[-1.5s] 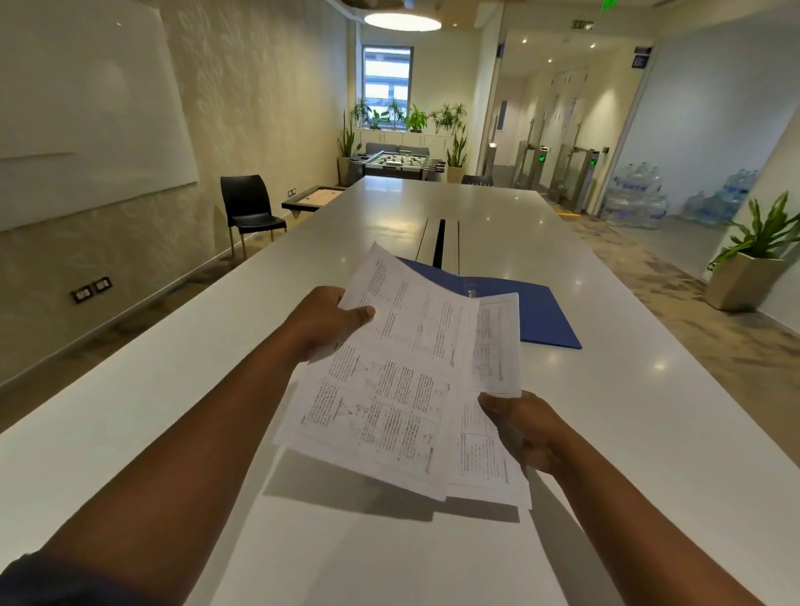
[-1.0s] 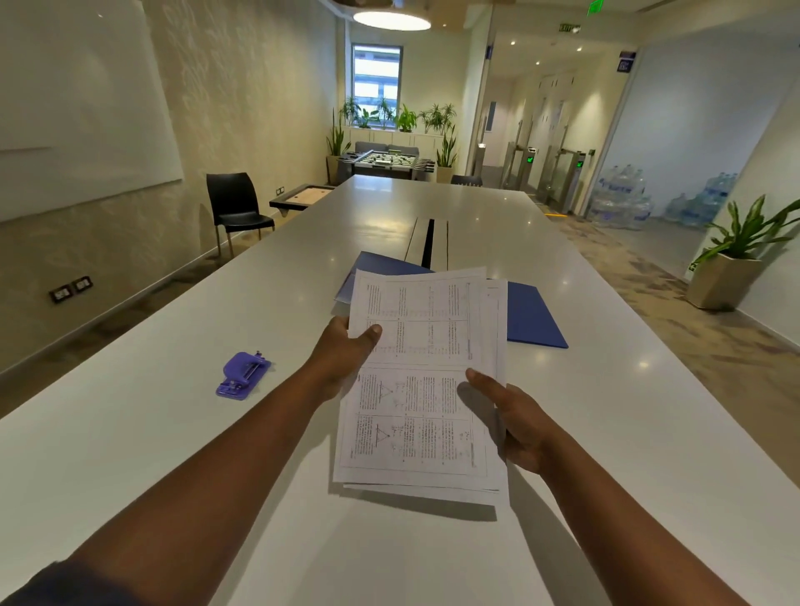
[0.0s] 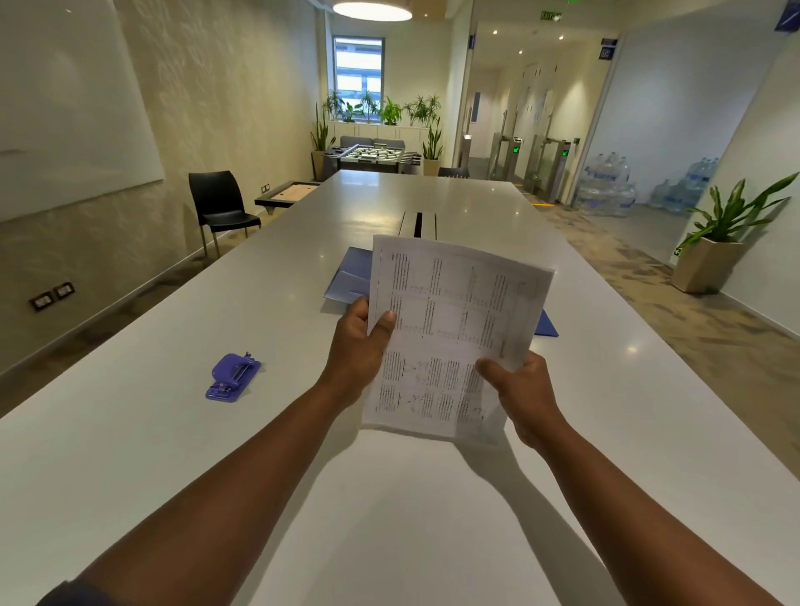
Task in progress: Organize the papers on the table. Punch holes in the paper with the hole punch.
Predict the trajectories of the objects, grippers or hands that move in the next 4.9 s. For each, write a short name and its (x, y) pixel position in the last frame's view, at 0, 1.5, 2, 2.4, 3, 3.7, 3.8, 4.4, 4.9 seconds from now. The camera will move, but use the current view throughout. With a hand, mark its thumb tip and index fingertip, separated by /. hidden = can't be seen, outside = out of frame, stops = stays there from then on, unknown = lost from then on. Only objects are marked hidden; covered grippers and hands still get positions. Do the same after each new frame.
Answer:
stack of printed papers: (446, 346) (447, 350) (446, 354) (432, 372) (382, 381) (361, 379) (380, 374) (491, 401) (489, 408)
purple hole punch: (232, 376) (232, 376) (232, 376) (232, 376) (232, 376) (260, 379) (285, 379) (408, 398) (408, 402)
left hand: (391, 312)/(394, 303) (387, 356)/(398, 341) (403, 354)/(403, 350) (389, 367)/(389, 368) (293, 360)/(291, 362) (259, 366)/(259, 370) (285, 366)/(283, 368) (400, 385)/(401, 391) (404, 386)/(399, 392)
right hand: (480, 363)/(478, 347) (477, 384)/(473, 355) (478, 362)/(473, 357) (460, 377)/(454, 368) (412, 389)/(408, 376) (387, 382)/(385, 375) (407, 381)/(404, 372) (521, 410)/(515, 403) (517, 416)/(511, 408)

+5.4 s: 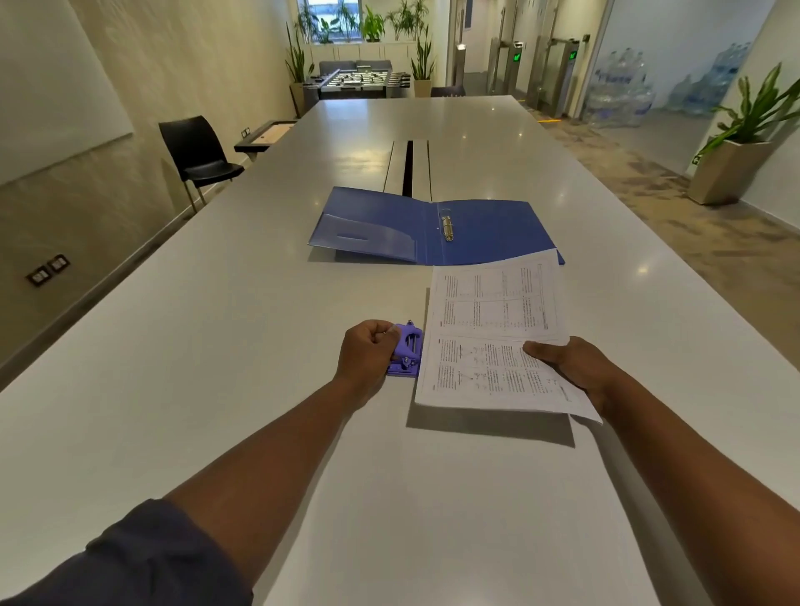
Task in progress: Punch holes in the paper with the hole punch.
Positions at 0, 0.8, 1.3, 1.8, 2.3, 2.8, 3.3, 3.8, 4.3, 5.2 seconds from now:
stack of printed papers: (496, 337) (485, 353) (472, 353) stops
left hand: (394, 333)/(396, 338) (397, 331)/(396, 340) (399, 330)/(396, 337) (399, 329)/(395, 337) (398, 330)/(394, 337) (397, 331)/(395, 338) (399, 329)/(396, 337) (401, 332)/(395, 339) (402, 339)/(391, 346) (398, 335)/(368, 360)
right hand: (526, 350)/(520, 344) (513, 356)/(507, 350) (500, 358)/(494, 351) stops

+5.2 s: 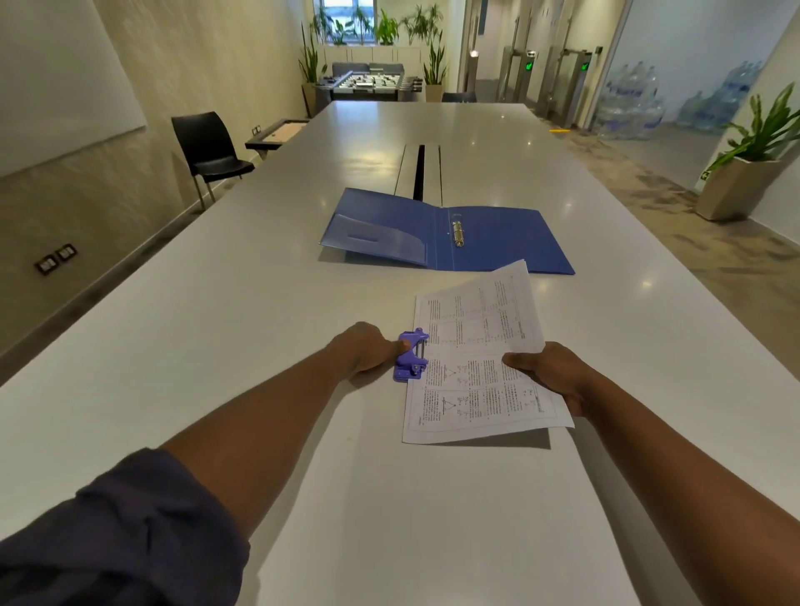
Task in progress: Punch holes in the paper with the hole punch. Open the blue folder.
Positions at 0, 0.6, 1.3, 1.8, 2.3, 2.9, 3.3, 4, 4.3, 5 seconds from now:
stack of printed papers: (480, 355) (480, 355) (503, 355) (502, 355) (496, 354) (503, 341) (582, 340) (727, 389) (717, 391) (704, 391)
purple hole punch: (410, 355) (410, 352) (408, 355) (393, 351) (330, 346) (323, 348) stops
left hand: (407, 338)/(376, 362) (421, 359)/(413, 366) (408, 352)/(397, 366) (386, 344)/(384, 356) (317, 337)/(317, 355) (425, 317)/(419, 325) (528, 325)/(531, 315) (677, 381)/(664, 357) (670, 377)/(643, 331) (671, 379)/(650, 370)
right hand: (507, 361)/(501, 353) (508, 365)/(503, 356) (530, 368)/(526, 361) (530, 369)/(525, 360) (525, 366)/(520, 360) (534, 352)/(526, 344) (623, 356)/(608, 335) (790, 395)/outside (771, 392)/(785, 371) (752, 387)/(750, 363)

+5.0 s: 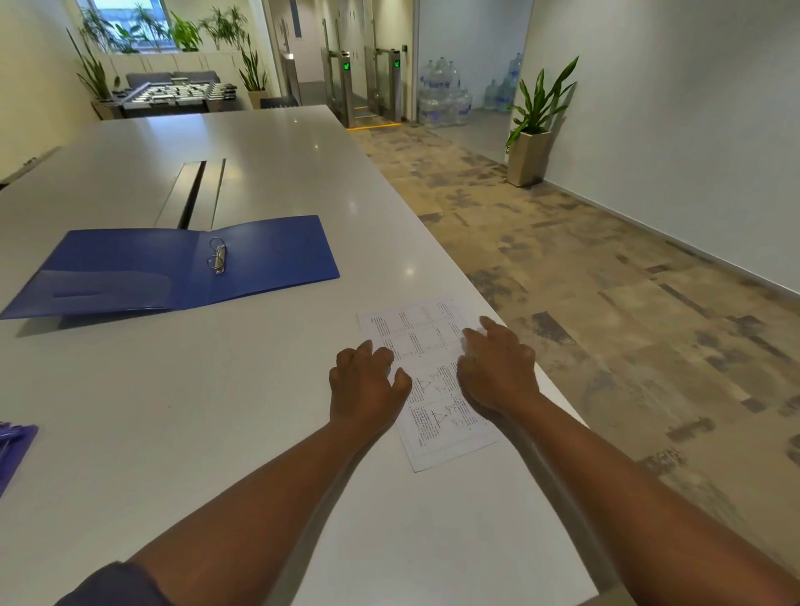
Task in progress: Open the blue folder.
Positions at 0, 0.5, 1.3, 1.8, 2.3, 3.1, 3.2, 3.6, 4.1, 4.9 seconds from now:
purple hole punch: (11, 454) (11, 454) (11, 454) outside outside outside stops
blue ring binder folder: (194, 266) (194, 266) (194, 266) (194, 266) (194, 266) (194, 266) (194, 266) (194, 266) (194, 266) (171, 310)
left hand: (399, 368)/(390, 361) (396, 370)/(387, 368) (37, 406)/(46, 390) outside outside outside outside (109, 363)/(101, 355) (157, 303)/(139, 296) (104, 368)/(105, 373)
right hand: (464, 353)/(467, 329) (434, 369)/(449, 341) (86, 444)/(112, 393) outside outside outside outside/(12, 379) (185, 378)/(216, 336) (218, 329)/(233, 314) (191, 339)/(213, 303)

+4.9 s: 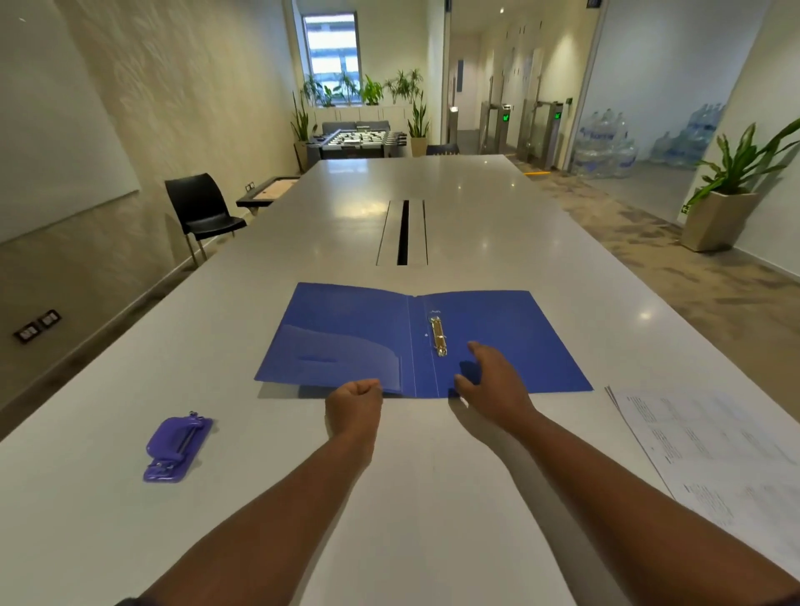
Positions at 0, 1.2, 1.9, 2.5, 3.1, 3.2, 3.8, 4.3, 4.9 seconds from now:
blue ring binder folder: (422, 341) (420, 459) stops
left hand: (378, 384)/(379, 390) (409, 461)/(409, 444) (426, 453)/(421, 463) (409, 451)/(422, 462) (408, 445)/(414, 453) (408, 442)/(421, 444) (412, 438)/(427, 458) (442, 466)/(434, 476) (440, 462)/(410, 474)
right hand: (455, 377)/(471, 345) (450, 492)/(437, 472) (449, 477)/(451, 478) (449, 474)/(451, 478) (449, 474)/(451, 481) (448, 473)/(450, 480) (449, 472)/(449, 481) (449, 470)/(454, 485) (449, 465)/(454, 474)

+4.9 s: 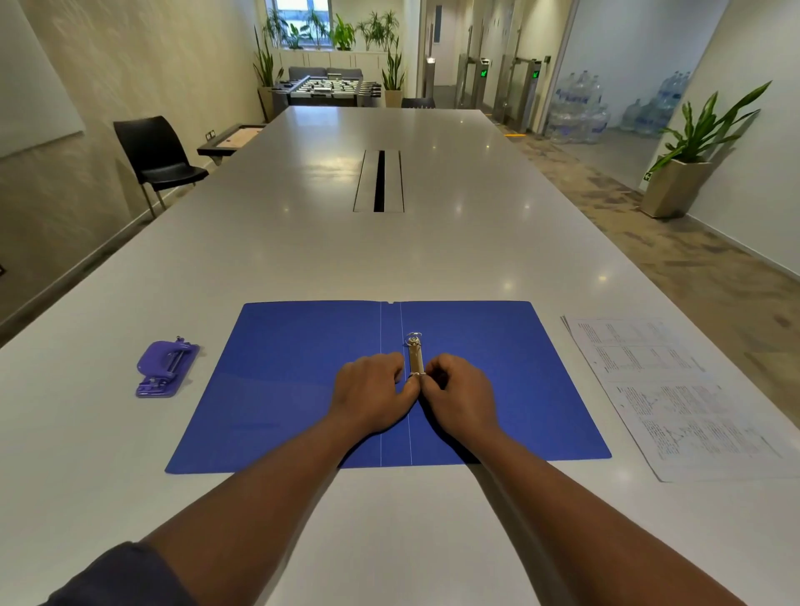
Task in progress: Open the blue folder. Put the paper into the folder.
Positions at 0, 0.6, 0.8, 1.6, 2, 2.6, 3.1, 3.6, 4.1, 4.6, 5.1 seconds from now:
stack of printed papers: (672, 387) (672, 387) (672, 387) (672, 387) (672, 387) (670, 389) (675, 391) (684, 392) (671, 341) (521, 330) (476, 337)
left hand: (415, 372)/(388, 384) (410, 373)/(393, 386) (411, 372)/(396, 377) (584, 380)/(562, 369) (654, 393)/(602, 378) (640, 401)/(592, 390) (641, 401)/(592, 381) (642, 400)/(592, 374) (590, 322)/(577, 355) (461, 307)/(470, 321) (415, 339)/(407, 353)
right hand: (423, 375)/(428, 382) (433, 378)/(440, 389) (433, 377)/(438, 388) (606, 375)/(606, 364) (684, 394)/(728, 393) (697, 399)/(734, 391) (716, 405)/(745, 394) (756, 409)/(749, 408) (733, 364)/(717, 356) (571, 343)/(555, 334) (523, 345)/(508, 325)

